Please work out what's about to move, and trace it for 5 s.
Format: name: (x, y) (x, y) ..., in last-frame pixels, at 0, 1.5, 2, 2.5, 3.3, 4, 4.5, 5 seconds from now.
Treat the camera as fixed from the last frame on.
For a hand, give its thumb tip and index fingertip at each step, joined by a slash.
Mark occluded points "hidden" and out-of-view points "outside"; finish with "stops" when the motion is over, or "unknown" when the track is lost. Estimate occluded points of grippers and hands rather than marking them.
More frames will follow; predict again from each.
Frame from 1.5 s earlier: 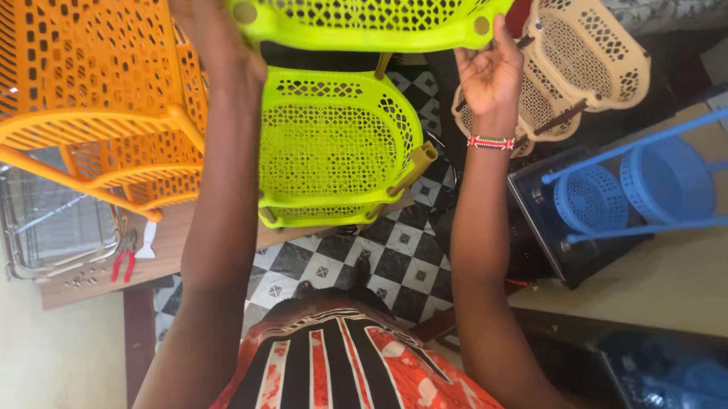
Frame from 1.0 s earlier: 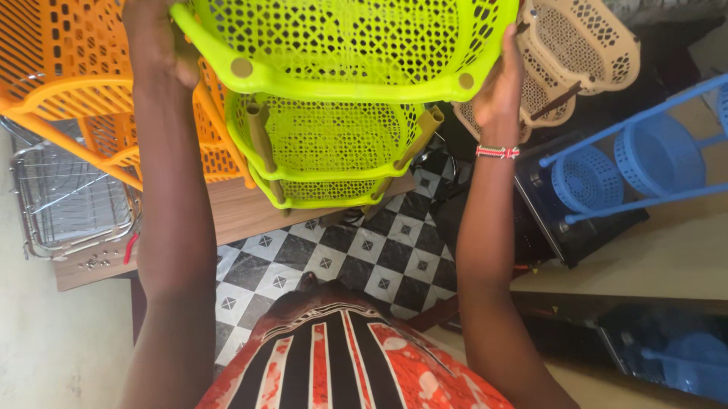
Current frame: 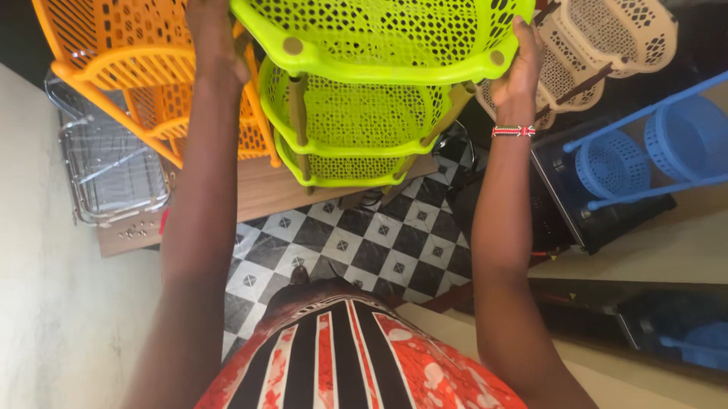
lime green perforated basket: (384, 25) (373, 28) (370, 31) (371, 26) (371, 34) (367, 36) (377, 35) (377, 32)
left hand: outside (302, 75)/(293, 64) (300, 75)/(295, 66) (298, 76)/(292, 65) (298, 78)/(292, 69) (293, 76)/(276, 65) (298, 59)/(290, 44) (298, 59)/(293, 44)
right hand: (518, 20)/(512, 6) (493, 60)/(492, 47) (490, 65)/(489, 50) (489, 69)/(490, 55) (469, 87)/(480, 67) (456, 99)/(469, 82) (495, 78)/(497, 62) (490, 74)/(478, 63)

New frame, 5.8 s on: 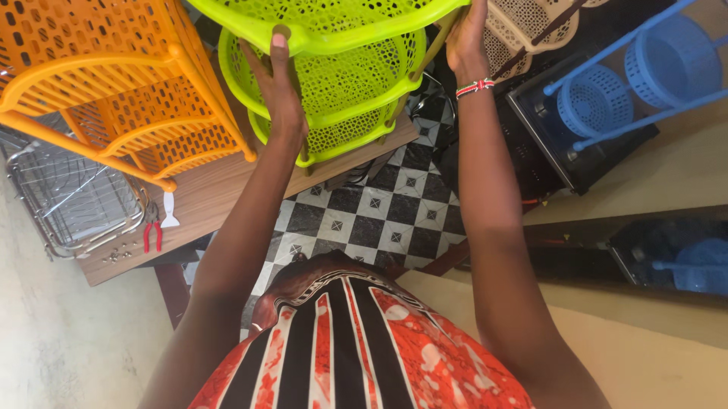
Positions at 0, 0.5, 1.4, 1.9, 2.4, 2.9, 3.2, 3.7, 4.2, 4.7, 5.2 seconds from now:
lime green perforated basket: (336, 11) outside outside outside outside outside outside outside outside stops
green two-tier basket rack with brown posts: (336, 91) (342, 85) (338, 78) (288, 98) stops
left hand: (278, 44)/(241, 41) (274, 32)/(248, 37) (256, 31)/(238, 19) outside outside outside outside outside outside outside outside

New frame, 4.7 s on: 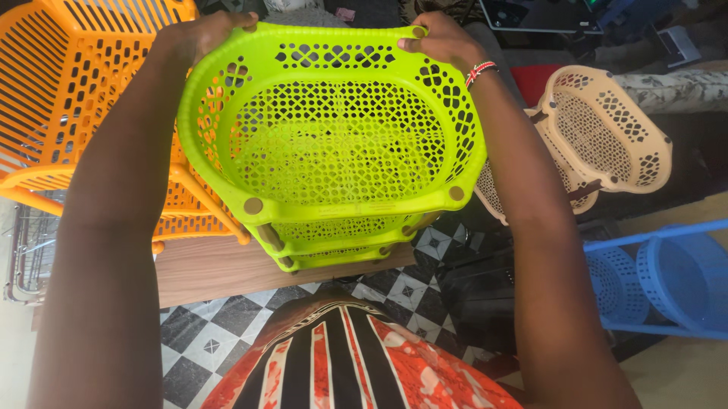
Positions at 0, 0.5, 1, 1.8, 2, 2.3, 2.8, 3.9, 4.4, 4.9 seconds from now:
lime green perforated basket: (334, 128) (337, 127) (335, 125) (332, 126) (333, 127) (341, 128) (410, 153) (425, 155) (424, 158) (410, 155)
left hand: (252, 19)/(255, 41) (253, 15)/(257, 40) (252, 13)/(258, 34) (230, 16)/(250, 38) (228, 34)/(243, 51) (244, 57)/(250, 52) (329, 59)/(343, 62) (341, 87)/(353, 78) (343, 80)/(353, 82) (335, 43)/(347, 69)
right hand: (401, 45)/(416, 37) (403, 41)/(415, 35) (402, 42)/(416, 35) (396, 45)/(408, 29) (397, 49)/(405, 27) (387, 53)/(402, 24) (315, 72)/(332, 60) (355, 70)/(359, 68) (353, 74)/(358, 63) (465, 100)/(477, 82)

